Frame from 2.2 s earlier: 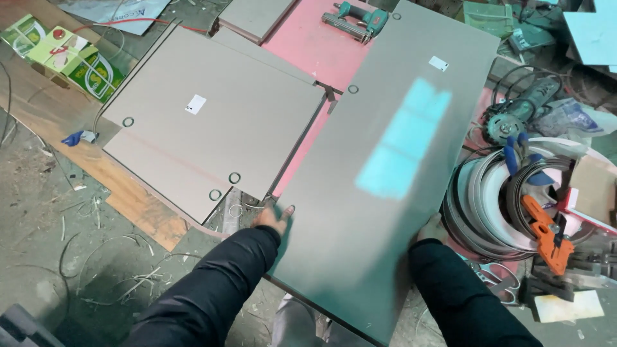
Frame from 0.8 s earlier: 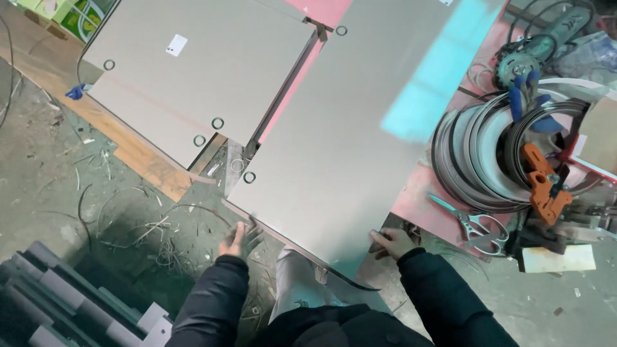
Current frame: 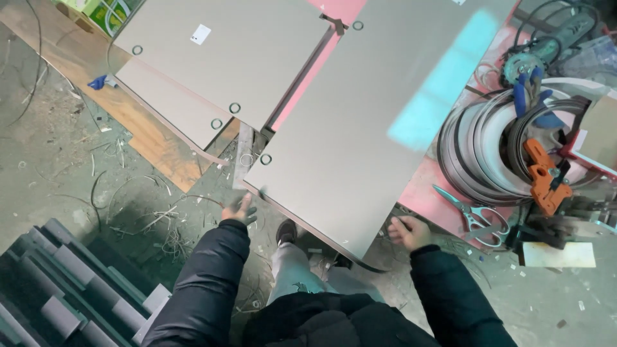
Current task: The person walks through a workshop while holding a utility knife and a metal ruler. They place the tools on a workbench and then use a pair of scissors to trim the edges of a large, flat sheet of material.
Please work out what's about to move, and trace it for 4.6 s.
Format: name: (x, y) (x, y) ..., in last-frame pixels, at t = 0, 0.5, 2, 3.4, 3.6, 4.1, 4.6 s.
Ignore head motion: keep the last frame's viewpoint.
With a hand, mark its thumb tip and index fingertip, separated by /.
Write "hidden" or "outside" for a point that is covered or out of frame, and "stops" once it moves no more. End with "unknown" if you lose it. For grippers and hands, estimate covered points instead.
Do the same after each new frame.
silver metal scissors: (474, 216) (474, 216) (474, 216) (458, 213) (448, 244) (367, 329) (342, 312)
left hand: (253, 191)/(243, 196) (161, 136)/(174, 145) (221, 199)/(227, 204) (326, 249)/(319, 247) (322, 264)/(323, 253) (353, 254)/(343, 250) (345, 246)/(341, 256)
right hand: (393, 217)/(394, 219) (322, 154)/(325, 155) (476, 231)/(477, 238) (457, 240)/(475, 219) (437, 258)/(454, 250) (356, 324)/(359, 311) (326, 292)/(339, 289)

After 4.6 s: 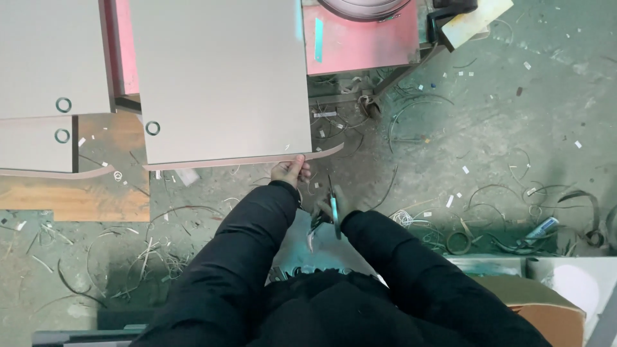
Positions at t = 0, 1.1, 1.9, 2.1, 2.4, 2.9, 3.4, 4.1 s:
silver metal scissors: (334, 207) (324, 183) (321, 182) (320, 182) (320, 182) (321, 181) (322, 184) (335, 189)
left hand: (303, 153)/(307, 164) (314, 154)/(312, 159) (311, 154)/(312, 161) (312, 154)/(310, 162) (315, 154)/(312, 161) (314, 157)/(312, 164) (314, 161)/(311, 167) (306, 158)/(300, 160)
right hand: (317, 203)/(326, 193) (318, 154)/(315, 161) (315, 155)/(315, 165) (315, 156)/(316, 166) (314, 157)/(314, 166) (317, 157)/(316, 168) (308, 172)/(313, 169) (319, 183)/(324, 182)

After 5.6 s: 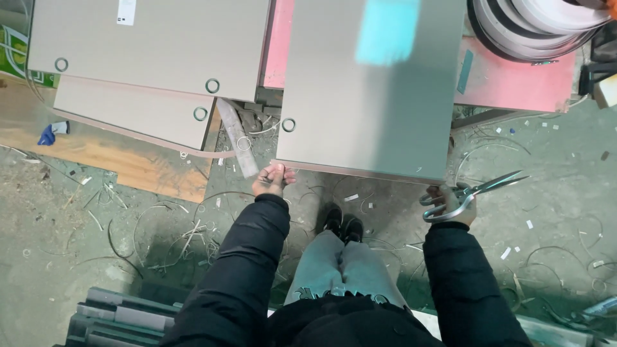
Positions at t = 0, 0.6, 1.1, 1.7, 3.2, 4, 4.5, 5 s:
silver metal scissors: (468, 196) (380, 237) (285, 224) (308, 242) (279, 195) (282, 194) (280, 194) (275, 194)
left hand: (281, 165)/(280, 165) (278, 168)/(279, 167) (274, 175)/(277, 175) (248, 188)/(250, 184) (275, 174)/(277, 172) (277, 173)/(279, 171) (277, 173)/(278, 172) (271, 172)/(272, 171)
right hand: (440, 188)/(460, 186) (372, 226)/(376, 227) (270, 216)/(279, 212) (291, 259)/(307, 240) (264, 186)/(277, 180) (268, 189)/(281, 179) (266, 188)/(279, 180) (259, 188)/(271, 182)

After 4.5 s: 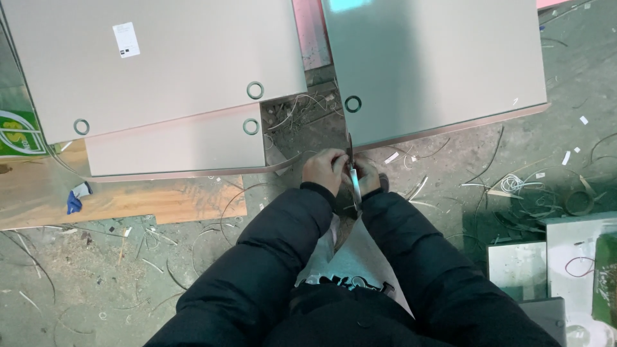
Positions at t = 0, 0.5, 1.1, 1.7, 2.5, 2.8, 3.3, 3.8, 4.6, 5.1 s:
silver metal scissors: (354, 176) (350, 179) (433, 236) (575, 148) outside outside stops
orange edge trimmer with blade: hidden hidden hidden outside outside outside outside outside outside (554, 143)
left hand: (344, 155)/(343, 154) (337, 157)/(336, 155) (328, 193)/(319, 182) (334, 153)/(324, 150) (328, 160)/(338, 162) (337, 163)/(336, 163) (342, 157)/(343, 157) (400, 136)/(381, 149) (482, 147)/(487, 120) (494, 132)/(514, 90)
right hand: (334, 176)/(342, 162) (328, 178)/(336, 167) (436, 231)/(432, 233) (551, 154)/(566, 144) outside outside outside outside outside (535, 154)/(533, 134)

